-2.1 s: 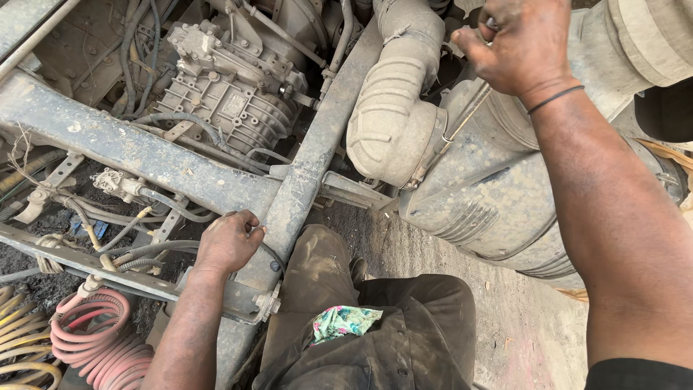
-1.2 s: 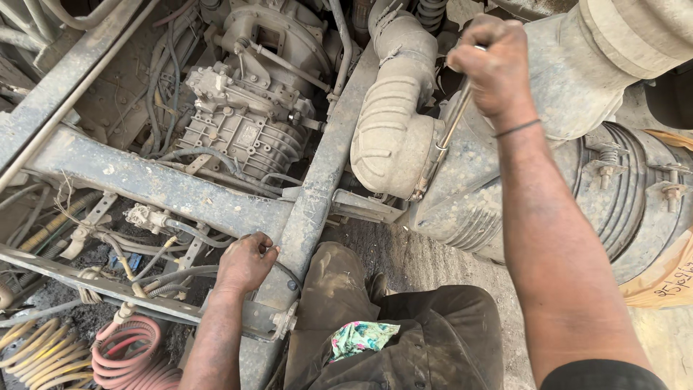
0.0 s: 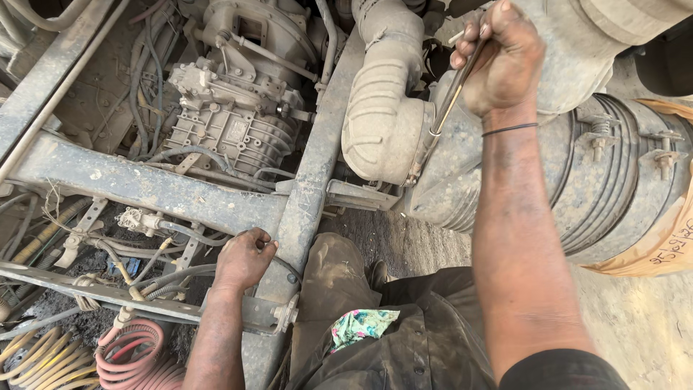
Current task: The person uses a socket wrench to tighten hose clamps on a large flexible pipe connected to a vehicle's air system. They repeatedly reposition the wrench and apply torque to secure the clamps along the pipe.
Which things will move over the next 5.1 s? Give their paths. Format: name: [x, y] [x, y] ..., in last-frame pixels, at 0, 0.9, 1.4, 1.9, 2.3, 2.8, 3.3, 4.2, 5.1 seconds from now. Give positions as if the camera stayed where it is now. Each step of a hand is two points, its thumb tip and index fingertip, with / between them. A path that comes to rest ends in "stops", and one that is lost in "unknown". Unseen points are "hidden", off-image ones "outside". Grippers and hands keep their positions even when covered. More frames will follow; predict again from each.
metal T-handle socket wrench: [449, 103] [444, 118] [447, 114] [456, 98] [456, 102] [449, 114] [466, 77] [448, 86] [410, 116]
left hand: [276, 243]/[265, 240] [277, 248]/[267, 244] [277, 246]/[267, 243] [280, 245]/[271, 241] [278, 247]/[268, 244] [351, 159]/[340, 154] [510, 18]/[473, 20] [488, 41]/[466, 25] [382, 16]/[385, 44]
right hand: outside/[483, 24] [508, 4]/[476, 25] outside/[482, 24] [458, 21]/[452, 23] [461, 53]/[451, 46] [466, 37]/[466, 26] [452, 79]/[477, 61] [432, 127]/[432, 125] [429, 149]/[420, 148]

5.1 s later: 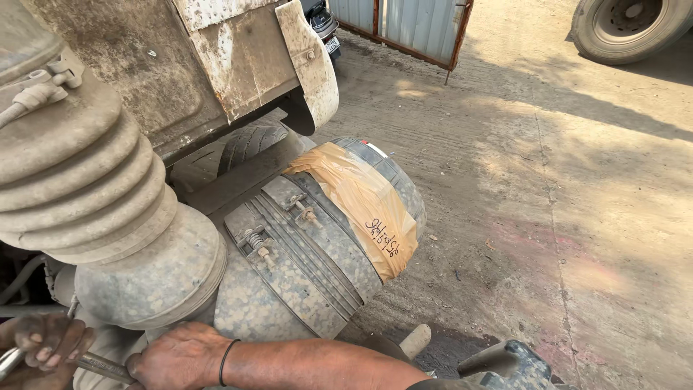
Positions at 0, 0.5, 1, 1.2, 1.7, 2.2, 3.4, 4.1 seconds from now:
metal T-handle socket wrench: [106, 367] [105, 363] [104, 359] [107, 299] hidden hidden hidden hidden
left hand: outside/[8, 358] outside/[20, 319] [49, 323]/[75, 301] [73, 278]/[78, 286] [64, 269]/[76, 267] [76, 258]/[86, 258] [5, 296]/[47, 287] [15, 291]/[54, 286]
right hand: outside/[146, 375] outside/[133, 379] [128, 371]/[157, 342] [162, 334]/[180, 314] [186, 318]/[193, 304] [160, 359]/[169, 334] [162, 367]/[173, 338] [175, 345]/[180, 322]

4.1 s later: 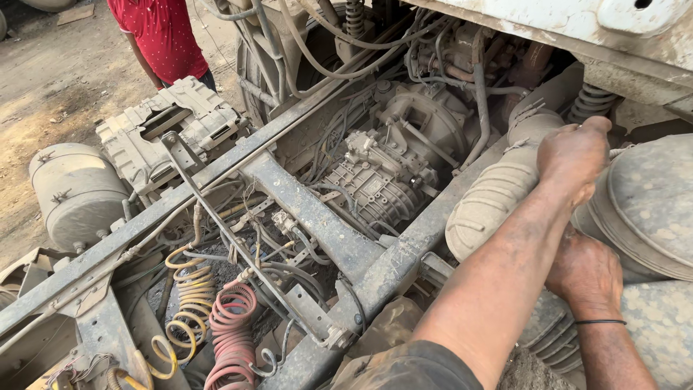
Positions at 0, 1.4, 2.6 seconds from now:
left hand: [598, 125]/[596, 144] [661, 161]/[657, 166] [581, 163]/[550, 168]
right hand: [541, 252]/[559, 246] [538, 249]/[552, 249] [517, 236]/[544, 242]

